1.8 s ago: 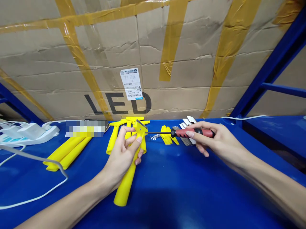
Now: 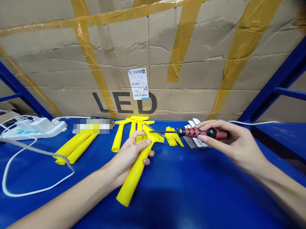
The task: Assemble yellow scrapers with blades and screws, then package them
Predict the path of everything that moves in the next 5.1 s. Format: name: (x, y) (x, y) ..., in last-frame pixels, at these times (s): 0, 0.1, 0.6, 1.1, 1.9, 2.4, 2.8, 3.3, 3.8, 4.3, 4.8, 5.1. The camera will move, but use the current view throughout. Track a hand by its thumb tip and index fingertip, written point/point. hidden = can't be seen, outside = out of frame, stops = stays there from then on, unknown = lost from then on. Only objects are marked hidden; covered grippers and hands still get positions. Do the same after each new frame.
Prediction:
right hand: (198, 136)/(200, 132) (200, 132)/(201, 129) (210, 121)/(205, 127) (208, 126)/(207, 126) (208, 129)/(205, 126) (208, 127)/(206, 127) (205, 126)/(206, 128) (208, 122)/(206, 129) (208, 129)/(205, 127) (210, 129)/(207, 128) (207, 127)/(203, 132) (206, 135)/(202, 130)

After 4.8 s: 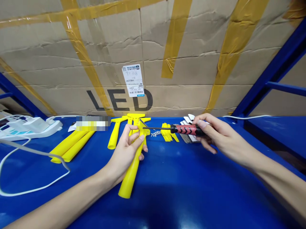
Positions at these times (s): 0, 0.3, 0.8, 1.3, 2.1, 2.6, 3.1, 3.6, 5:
yellow scraper with blade: (133, 161) (133, 161) (129, 161) (131, 161) (138, 146) (147, 143) (152, 146) (176, 147) (159, 112)
red and black screwdriver: (183, 129) (186, 128) (183, 129) (187, 129) (200, 134) (186, 142) (188, 150) stops
black and white packaging card: hidden hidden hidden hidden hidden (222, 132) (215, 130) (233, 125) (181, 126)
left hand: (148, 134)/(139, 131) (149, 134)/(139, 131) (145, 131)/(137, 129) (147, 134)/(139, 132) (162, 124)/(157, 121) (170, 126)/(167, 123) (174, 125)/(172, 121) (190, 125)/(188, 121) (153, 103)/(152, 95)
right hand: (198, 121)/(195, 126) (197, 129)/(194, 124) (191, 125)/(191, 127) (192, 131)/(184, 128) (197, 135)/(193, 124) (183, 145)/(180, 138) (215, 137)/(210, 127) (238, 136)/(236, 133) (180, 133)/(175, 114)

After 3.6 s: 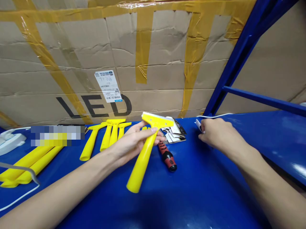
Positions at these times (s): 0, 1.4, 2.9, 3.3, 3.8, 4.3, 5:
yellow scraper with blade: (146, 151) (127, 119) (109, 144) (83, 128) (43, 141) (40, 150) (13, 161)
black and white packaging card: (199, 125) (151, 131) (102, 132) (93, 101) (74, 115) (64, 128) (48, 132)
left hand: (158, 129)/(157, 125) (120, 111)/(121, 102) (81, 125)/(86, 122) (57, 111)/(81, 113) (44, 139)/(42, 146) (39, 144)/(34, 145) (65, 137)/(63, 134)
right hand: (204, 134)/(203, 132) (146, 138)/(148, 119) (85, 134)/(91, 126) (80, 96)/(82, 92) (67, 113)/(69, 109) (60, 123)/(58, 124) (72, 122)/(75, 124)

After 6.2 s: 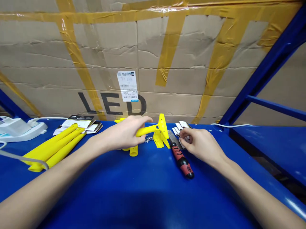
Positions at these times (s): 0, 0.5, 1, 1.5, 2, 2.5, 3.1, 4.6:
yellow scraper handle: (147, 130) (145, 135) (145, 138) (144, 141) (146, 142) (147, 143) (148, 142) (141, 134)
steel scraper blade: hidden hidden hidden hidden (175, 134) (185, 134) (171, 144) (157, 135)
left hand: (145, 136)/(153, 123) (140, 141)/(150, 131) (139, 143)/(151, 134) (137, 145)/(151, 137) (139, 146)/(151, 139) (149, 148)/(154, 139) (142, 148)/(151, 138) (134, 138)/(156, 139)
right hand: (183, 138)/(180, 138) (177, 137)/(174, 135) (178, 137)/(173, 133) (178, 137)/(173, 136) (177, 137)/(174, 130) (177, 128)/(185, 131) (169, 143)/(172, 122) (176, 137)/(174, 135)

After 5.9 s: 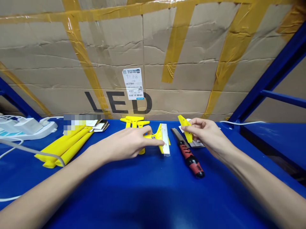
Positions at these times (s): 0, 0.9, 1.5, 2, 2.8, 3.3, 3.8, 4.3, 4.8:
yellow scraper handle: (148, 137) (153, 140) (154, 139) (154, 140) (142, 132) (123, 130) (124, 131) (127, 133) (129, 136)
steel scraper blade: (165, 139) (171, 148) (176, 142) (175, 143) (163, 133) (142, 132) (144, 134) (146, 135) (149, 140)
yellow clamp plate: (185, 128) (171, 139) (171, 140) (170, 141) (158, 132) (138, 131) (139, 133) (141, 134) (145, 139)
left hand: (142, 143)/(165, 144) (139, 142)/(167, 146) (150, 143)/(165, 141) (149, 143)/(164, 141) (143, 136)/(155, 133) (128, 132)/(137, 132) (129, 134)/(138, 134) (131, 136)/(139, 136) (133, 139)/(143, 138)
right hand: (178, 127)/(187, 126) (166, 143)/(171, 134) (166, 146)/(166, 143) (167, 143)/(175, 146) (165, 129)/(167, 133) (158, 138)/(155, 139) (155, 139)/(154, 140) (158, 140)/(155, 141) (165, 142)/(160, 144)

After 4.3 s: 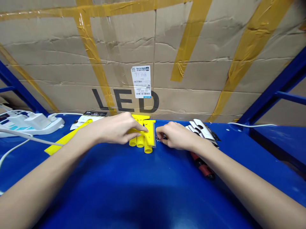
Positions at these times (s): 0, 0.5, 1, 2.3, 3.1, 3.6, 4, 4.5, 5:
yellow scraper handle: (135, 131) (137, 134) (141, 138) (136, 132) (140, 132) (138, 131) (147, 131) (151, 131) (147, 123)
steel scraper blade: (155, 134) (158, 139) (160, 143) (156, 136) (160, 137) (158, 134) (166, 133) (169, 135) (165, 122)
yellow clamp plate: (150, 133) (154, 137) (156, 141) (152, 135) (155, 135) (154, 132) (162, 132) (166, 133) (161, 122)
left hand: (139, 134)/(148, 134) (142, 137)/(151, 136) (145, 141)/(153, 141) (142, 135)/(151, 135) (145, 136)/(154, 136) (144, 134)/(153, 133) (151, 135)/(158, 132) (149, 137)/(168, 137) (150, 128)/(160, 126)
right hand: (166, 139)/(163, 140) (173, 141)/(168, 143) (173, 142)/(171, 142) (166, 142)/(165, 143) (162, 137)/(167, 139) (164, 138)/(164, 142) (164, 125)/(166, 122) (167, 131)/(170, 118) (168, 122)/(172, 119)

